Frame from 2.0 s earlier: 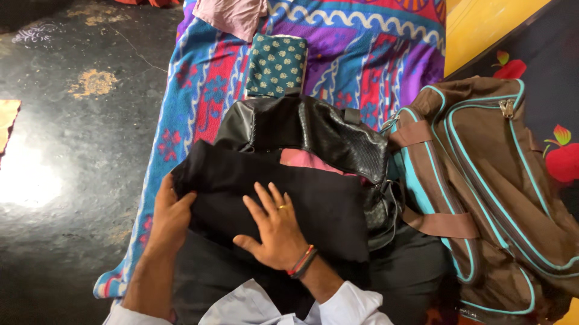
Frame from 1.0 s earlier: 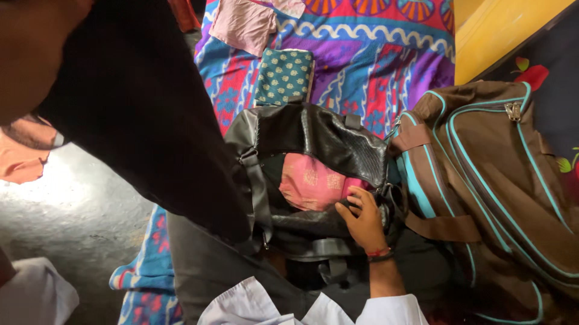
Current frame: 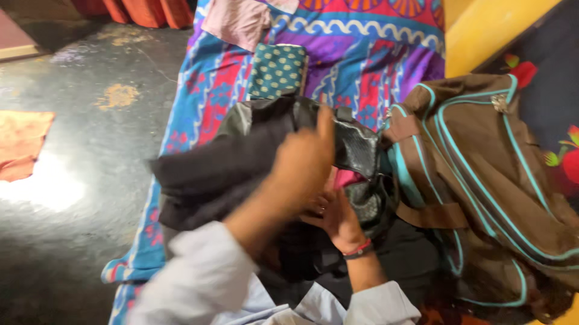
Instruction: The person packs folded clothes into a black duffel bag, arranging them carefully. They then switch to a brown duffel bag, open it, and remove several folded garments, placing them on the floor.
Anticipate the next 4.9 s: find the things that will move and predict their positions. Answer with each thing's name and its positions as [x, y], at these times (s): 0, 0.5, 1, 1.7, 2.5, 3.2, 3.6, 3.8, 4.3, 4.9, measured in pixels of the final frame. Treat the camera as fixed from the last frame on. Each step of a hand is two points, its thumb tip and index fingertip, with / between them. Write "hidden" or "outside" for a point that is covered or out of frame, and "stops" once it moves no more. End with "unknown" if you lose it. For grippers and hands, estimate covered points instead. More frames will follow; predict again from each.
black garment: [222, 172] [250, 196] [264, 194] [303, 181] [277, 180] [277, 179] [289, 183] [283, 180] [282, 186] [324, 176]
left hand: [321, 157]/[318, 107] [327, 234]/[335, 188] [209, 191]/[188, 174] [245, 156]/[242, 132] [317, 230]/[318, 196] [249, 167]/[231, 155] [247, 171]/[231, 158] [250, 165]/[239, 158] [258, 174]/[266, 142] [315, 195]/[315, 154]
right hand: [341, 189]/[321, 186] [332, 186]/[333, 172] [332, 194]/[347, 163] [379, 198]/[410, 178] [328, 194]/[350, 166] [294, 195]/[326, 169] [352, 192]/[353, 176] [325, 186]/[330, 165] [297, 193]/[308, 168] [311, 243]/[315, 223]

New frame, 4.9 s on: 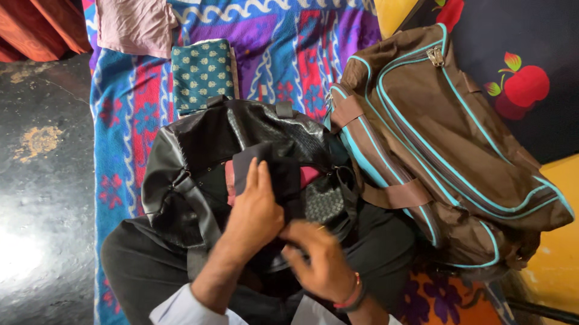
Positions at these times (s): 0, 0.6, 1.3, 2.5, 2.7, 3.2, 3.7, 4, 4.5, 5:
black garment: [276, 181] [267, 201] [272, 199] [279, 203] [283, 205] [285, 193] [303, 166] hidden hidden hidden
black leather duffel bag: [244, 176] [244, 176] [244, 176] [244, 176] [244, 176] [217, 155] [215, 155] [221, 166] [232, 179] [244, 174]
left hand: [273, 204]/[260, 160] [306, 229]/[309, 197] [256, 206]/[245, 179] [274, 191]/[277, 171] [277, 190]/[285, 166] [275, 180]/[282, 165] [284, 138]/[282, 119] [291, 149]/[289, 130] [291, 149]/[289, 132] [293, 154]/[291, 138]
right hand: [282, 257]/[282, 232] [314, 199]/[319, 187] [288, 184]/[290, 159] [307, 100]/[313, 102] [295, 127]/[300, 124] [307, 110]/[306, 109] [324, 119]/[321, 108] [286, 200]/[290, 176] [307, 259]/[317, 234] [299, 183]/[299, 169]

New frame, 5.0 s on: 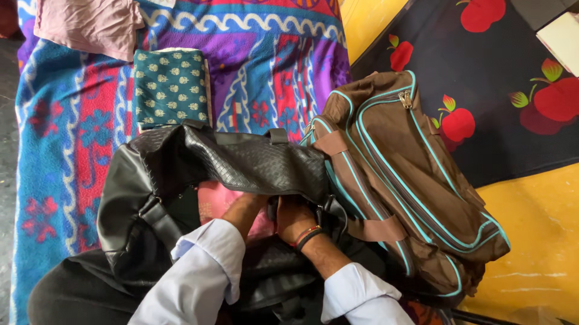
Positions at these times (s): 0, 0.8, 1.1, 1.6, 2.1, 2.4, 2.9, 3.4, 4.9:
black leather duffel bag: [222, 208] [222, 208] [222, 208] [223, 169] [232, 176] [221, 184] [225, 210] [217, 221] [232, 209]
light pink garment: [88, 25] [88, 25] [88, 25] [88, 25] outside [123, 29] [264, 263] [291, 188] [254, 224]
left hand: [273, 179]/[271, 163] [276, 228]/[276, 208] [242, 204]/[253, 183] [147, 47]/[149, 41] outside [111, 23]/[101, 1] [233, 219]/[229, 207] [283, 289]/[296, 266] [297, 220]/[294, 218]
right hand: [280, 213]/[280, 198] [272, 202]/[272, 190] [251, 244]/[246, 212] [214, 181]/[222, 148] [216, 191]/[221, 176] [207, 194]/[218, 155] [279, 261]/[277, 216] [314, 222]/[314, 205] [273, 286]/[289, 276]

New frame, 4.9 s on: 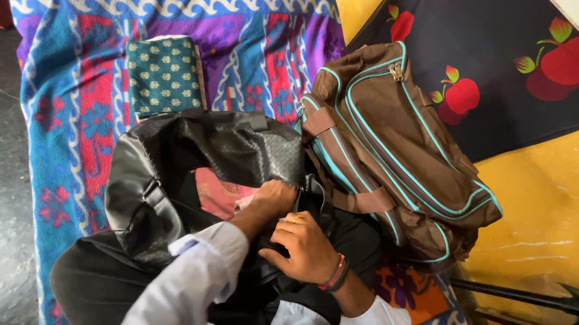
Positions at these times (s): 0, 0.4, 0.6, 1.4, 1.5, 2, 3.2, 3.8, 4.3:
black leather duffel bag: [217, 185] [219, 187] [215, 186] [222, 182] [224, 176] [243, 145] [241, 179] [223, 208] [236, 186]
light pink garment: [249, 202] [263, 197] [280, 194] [255, 198] stops
teal patterned folded cloth: [165, 76] [165, 76] [165, 76] [165, 76] [165, 76] [167, 78] [205, 97] [301, 130] [219, 221]
left hand: [291, 196]/[289, 194] [280, 226]/[290, 205] [277, 210]/[278, 200] [194, 202]/[178, 194] [192, 193]/[173, 181] [172, 91]/[132, 85] [179, 119]/[187, 106] [215, 233]/[201, 219] [193, 252]/[196, 239]
right hand: [261, 255]/[277, 245] [254, 255]/[272, 249] [251, 250]/[272, 248] [245, 182]/[241, 151] [251, 171]/[243, 149] [240, 160]/[232, 149] [263, 139]/[236, 135] [317, 148]/[310, 125] [233, 202]/[217, 184]

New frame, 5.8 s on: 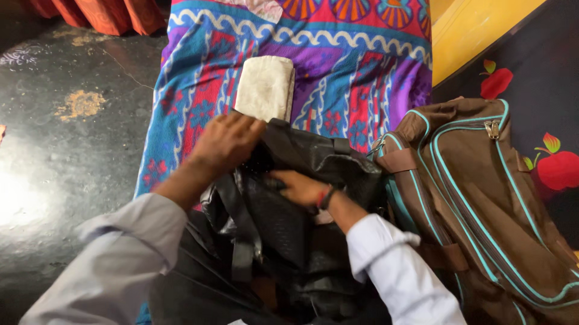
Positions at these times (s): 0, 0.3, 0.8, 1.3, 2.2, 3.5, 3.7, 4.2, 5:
black leather duffel bag: [289, 208] [295, 204] [295, 203] [292, 198] [329, 169] stops
cream folded cloth: [265, 88] [265, 88] [265, 88] [265, 88] [272, 92] [268, 88] [305, 62] [373, 233] [305, 264]
left hand: [254, 140]/[258, 131] [251, 154]/[260, 142] [251, 163]/[275, 137] [251, 157]/[269, 139] [295, 111]/[282, 97] [276, 102]/[271, 100] [288, 56]/[291, 53] [322, 231]/[320, 212] [259, 279]/[270, 273]
right hand: [279, 192]/[268, 180] [282, 184]/[277, 180] [273, 201]/[296, 171] [245, 170]/[245, 149] [315, 200]/[315, 194] [309, 198]/[308, 198] [310, 192]/[306, 190] [373, 245]/[341, 220] [333, 254]/[304, 227]

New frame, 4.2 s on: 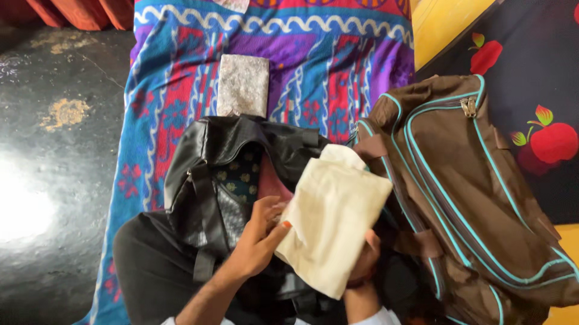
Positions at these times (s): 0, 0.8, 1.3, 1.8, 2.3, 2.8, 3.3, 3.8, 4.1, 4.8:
black leather duffel bag: [253, 194] [253, 194] [265, 189] [269, 207] [271, 205] [271, 204] [271, 202] [276, 202] stops
cream folded cloth: [331, 221] [267, 262] [274, 252] [287, 194] [288, 188] [279, 190] [275, 187] [272, 181] [258, 196] [261, 181]
left hand: [288, 223]/[287, 203] [229, 276]/[240, 269] [284, 133]/[282, 129] [268, 136]/[271, 125] [269, 240]/[261, 231] [275, 274]/[293, 270] [260, 246]/[270, 241] [266, 203]/[268, 195] [253, 92]/[248, 87] [242, 109]/[237, 106]
right hand: [335, 233]/[303, 210] [301, 245]/[273, 220] [309, 239]/[282, 221] [311, 187]/[317, 178] [304, 180]/[320, 166] [291, 194]/[292, 167] [278, 205]/[292, 166] [277, 203]/[277, 185] [256, 200]/[273, 178] [253, 195]/[267, 169]

